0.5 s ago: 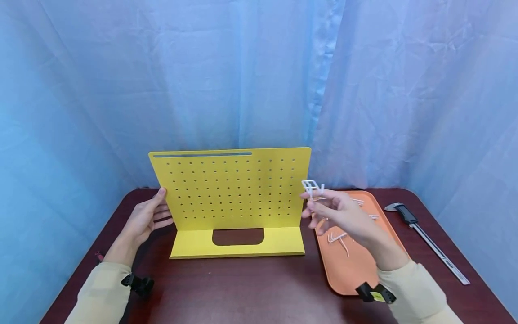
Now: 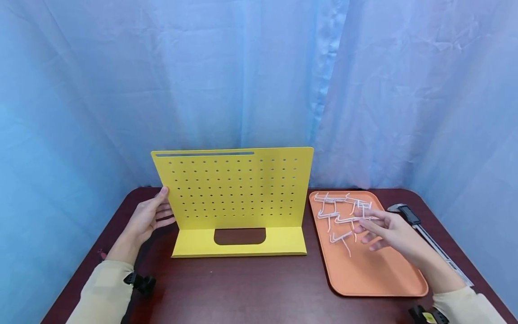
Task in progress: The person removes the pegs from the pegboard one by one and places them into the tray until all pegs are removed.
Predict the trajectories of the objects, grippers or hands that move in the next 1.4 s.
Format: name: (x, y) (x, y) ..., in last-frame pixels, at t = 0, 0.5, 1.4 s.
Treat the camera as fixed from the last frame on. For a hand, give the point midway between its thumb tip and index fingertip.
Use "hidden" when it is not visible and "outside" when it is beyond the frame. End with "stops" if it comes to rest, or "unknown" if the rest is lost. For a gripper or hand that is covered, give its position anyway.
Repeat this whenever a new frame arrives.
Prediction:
white pegboard hook: (363, 208) (374, 226) (365, 236)
right hand: (359, 216) (373, 237) (372, 240)

